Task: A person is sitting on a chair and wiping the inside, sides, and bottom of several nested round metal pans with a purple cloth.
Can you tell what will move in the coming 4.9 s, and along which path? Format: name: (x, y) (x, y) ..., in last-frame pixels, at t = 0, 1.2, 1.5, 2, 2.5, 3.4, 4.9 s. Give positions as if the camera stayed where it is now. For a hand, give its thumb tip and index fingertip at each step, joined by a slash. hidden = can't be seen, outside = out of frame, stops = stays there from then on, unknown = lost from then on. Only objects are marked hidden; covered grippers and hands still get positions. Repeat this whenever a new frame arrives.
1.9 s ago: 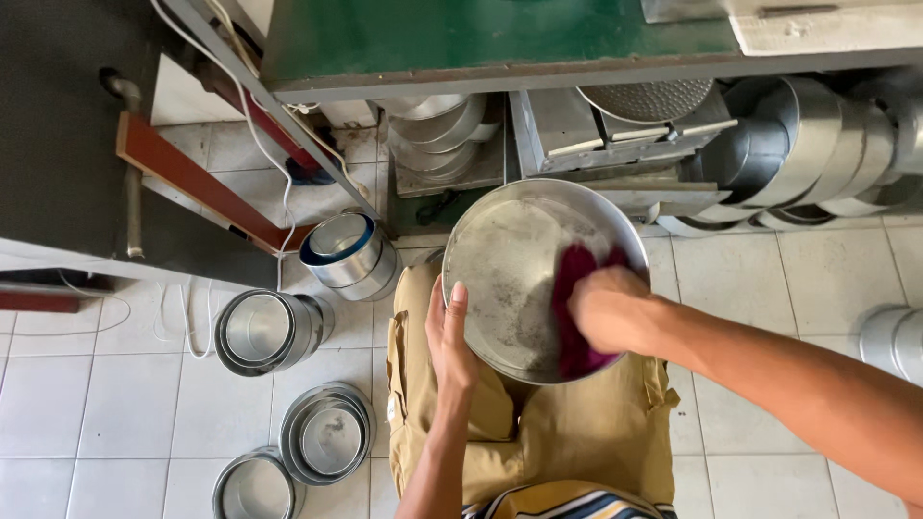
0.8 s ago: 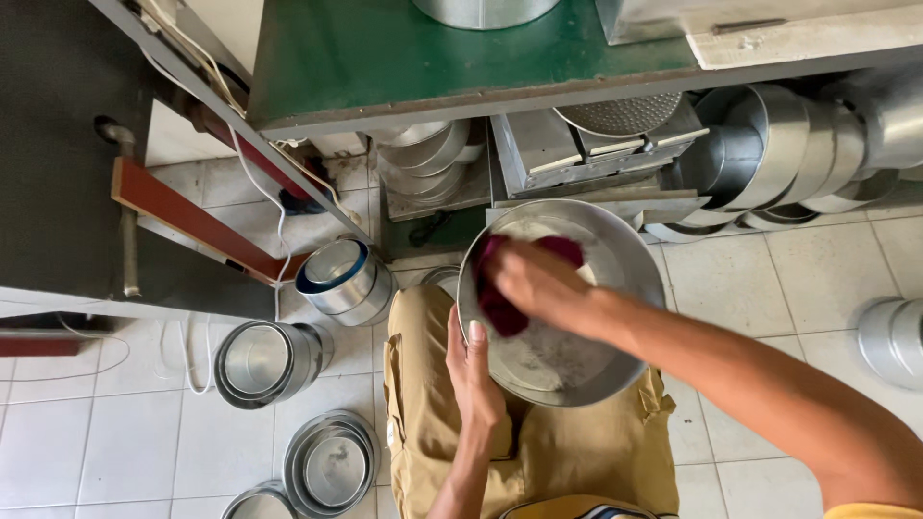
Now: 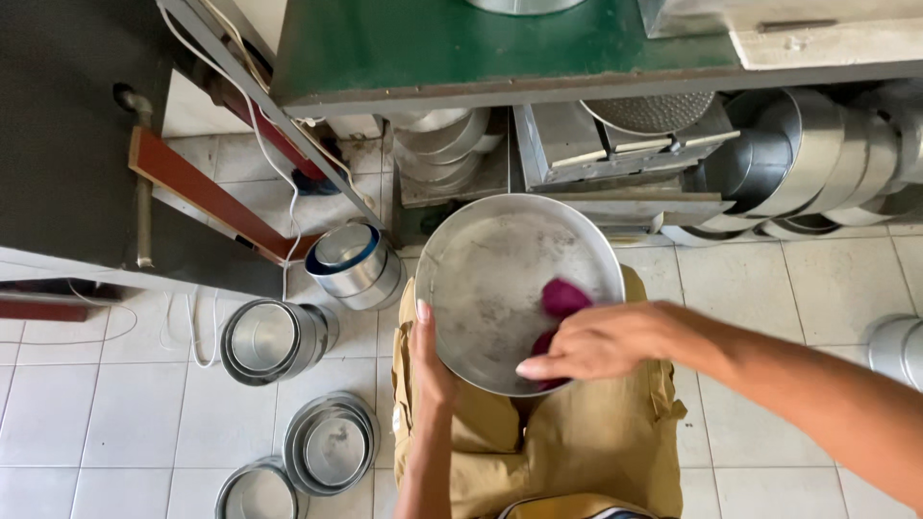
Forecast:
purple cloth: (558, 324) (593, 274) (555, 273) (541, 360) (490, 361) (499, 313) (581, 298)
large stained round metal pan: (519, 294) (535, 297) (543, 306) (537, 310) (550, 303) (574, 316) (513, 280)
left hand: (426, 304)/(449, 293) (468, 328)/(433, 276) (480, 319)/(449, 273) (454, 307)/(443, 275) (450, 312)/(461, 294) (483, 325)/(506, 304) (487, 378)/(454, 388)
right hand: (519, 378)/(591, 384) (569, 348)/(598, 349) (572, 326)/(565, 311) (555, 363)/(578, 373) (516, 384)/(519, 391) (495, 370)/(499, 368) (587, 364)/(608, 353)

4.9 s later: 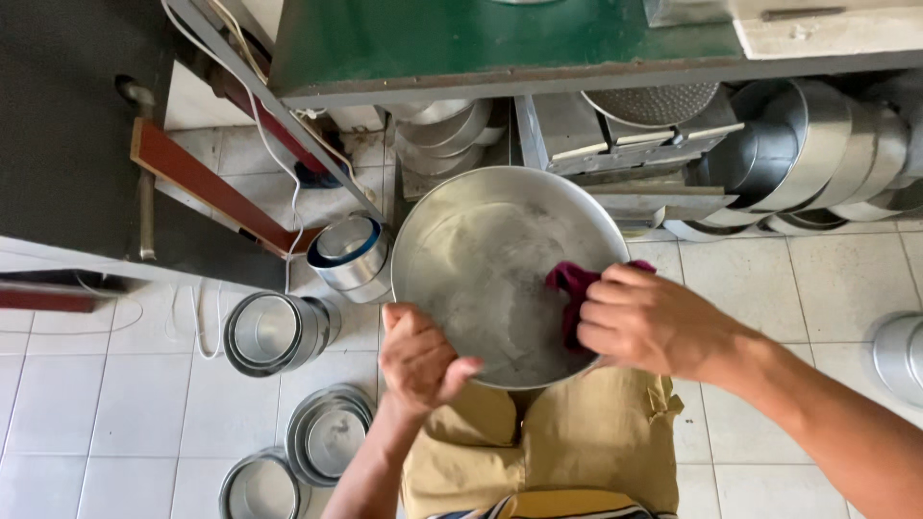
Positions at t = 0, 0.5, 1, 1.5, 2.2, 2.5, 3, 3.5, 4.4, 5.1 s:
purple cloth: (577, 296) (583, 299) (587, 300) (512, 285) (509, 413) (557, 257) (570, 288) (571, 280) (766, 120) (597, 262)
large stained round metal pan: (509, 277) (522, 287) (517, 322) (584, 361) (557, 342) (543, 340) (525, 331) (520, 291) outside outside
left hand: (481, 374)/(448, 383) (452, 336)/(442, 372) (456, 409)/(434, 436) (587, 475)/(513, 473) (536, 440)/(490, 461) (538, 450)/(476, 474) (525, 448)/(463, 466) (553, 444)/(476, 452) (500, 101)/(463, 166) outside
right hand: (582, 361)/(603, 350) (585, 403)/(628, 349) (616, 375)/(643, 360) (551, 320)/(499, 318) (527, 450)/(543, 452) (590, 298)/(588, 311) (597, 347)/(564, 325) (582, 338)/(570, 313) (765, 145)/(798, 117) unknown

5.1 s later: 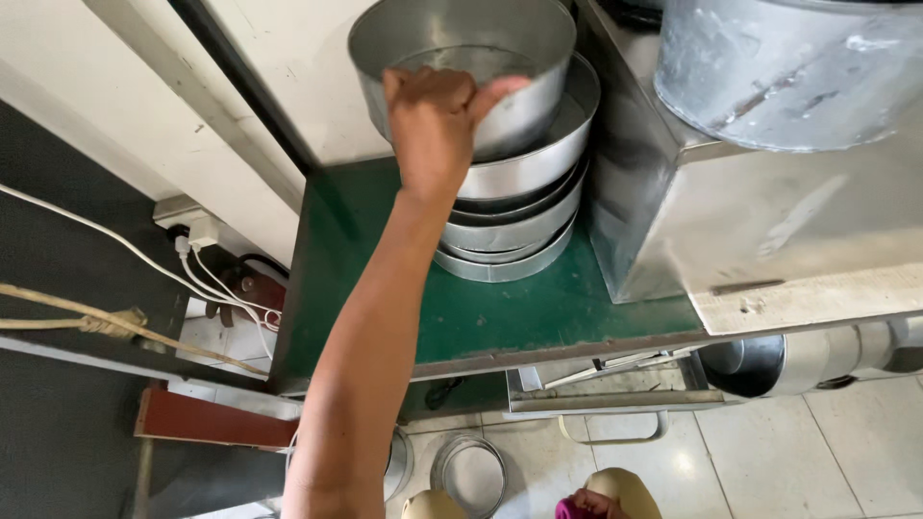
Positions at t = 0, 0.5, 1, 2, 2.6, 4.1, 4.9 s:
purple cloth: (605, 513) outside outside (586, 504) (586, 498) outside (538, 518)
large stained round metal pan: (464, 72) (483, 94) (482, 144) hidden hidden hidden hidden
deep round metal pan: (469, 477) (469, 477) (469, 477) (469, 477) (469, 477) (506, 500) (527, 478)
smaller round metal pan: (472, 480) (472, 480) (472, 480) (472, 480) (465, 471) (482, 494) (442, 486)
left hand: (523, 94)/(456, 133) (520, 131)/(481, 155) (411, 466)/(420, 457) (507, 512)/(499, 510) (499, 515)/(499, 512) outside/(519, 516) (464, 493)/(466, 491)

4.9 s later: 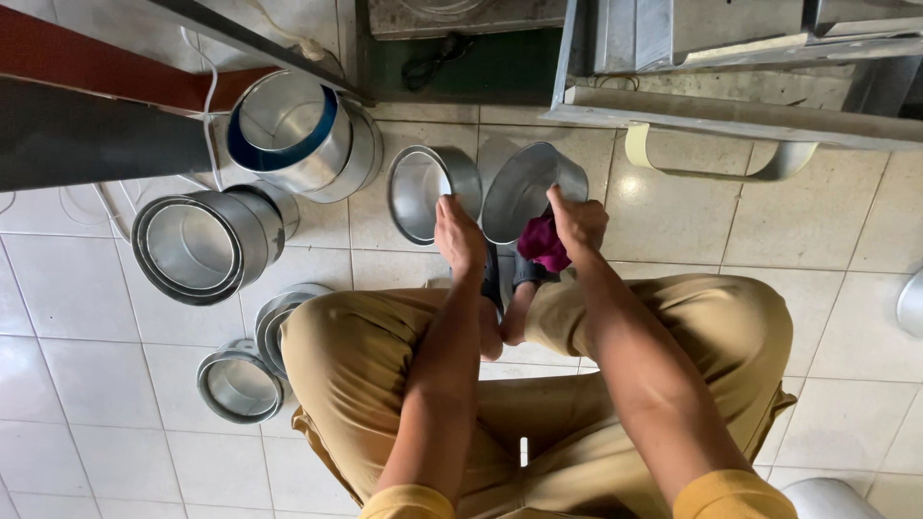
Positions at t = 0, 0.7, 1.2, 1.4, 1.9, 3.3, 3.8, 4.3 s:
purple cloth: (542, 242) (566, 306) (616, 357) (670, 326) (746, 397) (585, 405) (529, 424) (607, 408)
deep round metal pan: (532, 195) (534, 233) (571, 235) (576, 236) (649, 234) (633, 334) (624, 298) (670, 338)
smaller round metal pan: (431, 195) (428, 206) (430, 208) (431, 208) (429, 219) hidden hidden hidden
left hand: (456, 203)/(458, 201) (468, 204)/(468, 218) (459, 212)/(461, 208) (459, 204)/(452, 201) (433, 179)/(429, 162) (537, 455)/(505, 350) (533, 442)/(480, 339) (589, 502)/(543, 360)
right hand: (544, 196)/(569, 224) (547, 260)/(590, 258) (654, 299)/(664, 270) (609, 352)/(685, 269) (656, 408)/(782, 356) (576, 458)/(550, 433) (521, 475)/(510, 456) (625, 416)/(640, 356)

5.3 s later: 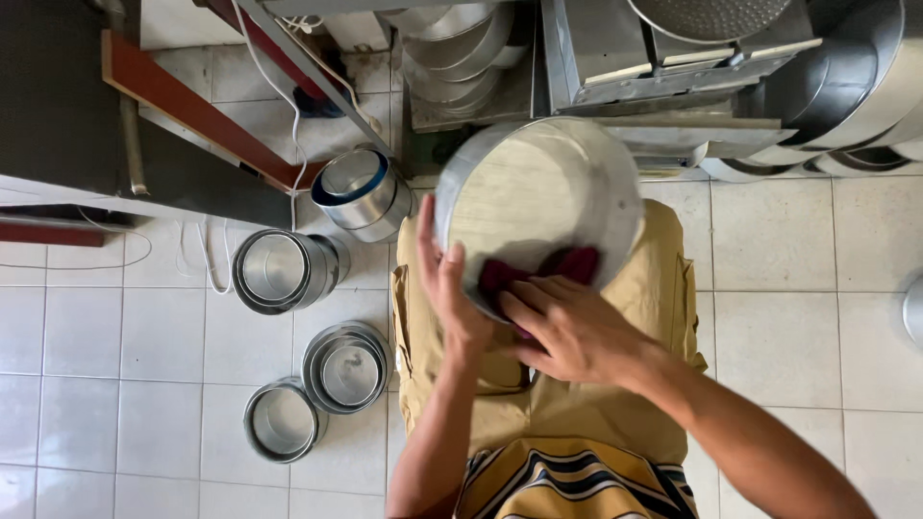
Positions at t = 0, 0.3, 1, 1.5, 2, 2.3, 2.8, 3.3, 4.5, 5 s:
purple cloth: (531, 278) (524, 312) (585, 261) (565, 278) (577, 286) (560, 255) (549, 201) (532, 222) (559, 209) (525, 288)
deep round metal pan: (538, 221) (561, 245) (534, 231) (546, 223) (573, 229) (527, 239) (572, 255) (595, 258) (586, 260) (583, 257)
left hand: (455, 248)/(419, 196) (497, 257)/(465, 207) (474, 246)/(415, 198) (488, 273)/(474, 244) (546, 290)/(484, 255) (473, 273)/(452, 237) (518, 274)/(488, 246) (514, 271)/(509, 254) (518, 265)/(488, 249) (499, 261)/(504, 240)
right hand: (504, 358)/(501, 312) (502, 403)/(491, 318) (559, 308)/(554, 301) (542, 326)/(534, 315) (542, 332)/(535, 313) (561, 306)/(557, 276) (563, 239)/(556, 223) (546, 264)/(541, 260) (546, 250)/(559, 207) (541, 312)/(508, 300)

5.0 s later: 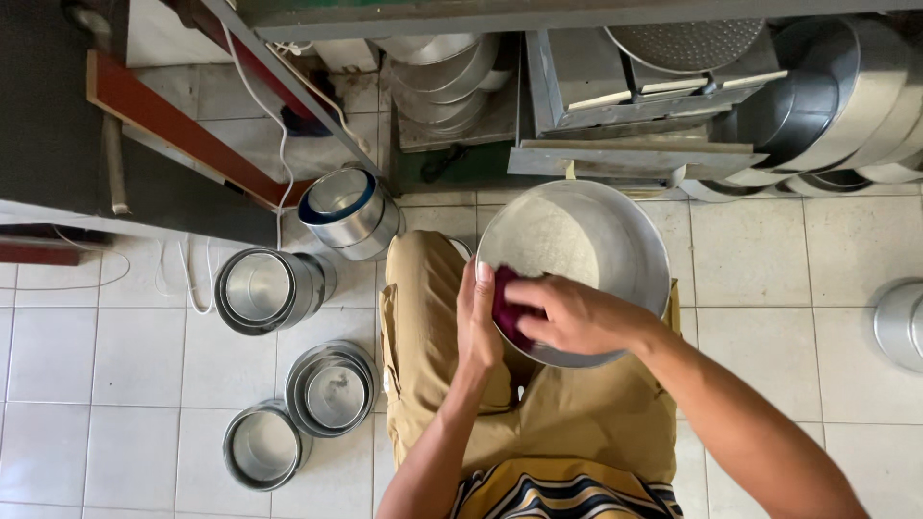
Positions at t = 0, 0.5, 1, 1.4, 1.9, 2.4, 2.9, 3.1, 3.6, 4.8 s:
purple cloth: (515, 303) (517, 304) (542, 317) (528, 290) (543, 291) (532, 312) (552, 293) (566, 222) (539, 227) (504, 222)
deep round metal pan: (573, 272) (575, 266) (542, 264) (561, 256) (534, 246) (524, 268) (527, 262) (539, 270) (561, 274) (565, 256)
left hand: (489, 276)/(494, 255) (494, 264)/(482, 248) (458, 256)/(456, 244) (516, 292)/(471, 260) (513, 290)/(441, 251) (472, 262)/(458, 218) (465, 290)/(427, 244) (481, 297)/(444, 248) (502, 292)/(470, 246) (487, 276)/(458, 240)
right hand: (531, 327)/(499, 315) (500, 300)/(482, 297) (547, 372)/(535, 354) (518, 336)/(496, 303) (532, 337)/(522, 333) (539, 362)/(533, 357) (530, 370)/(549, 337) (561, 289)/(560, 252) (551, 249)/(534, 248) (524, 243)/(511, 246)

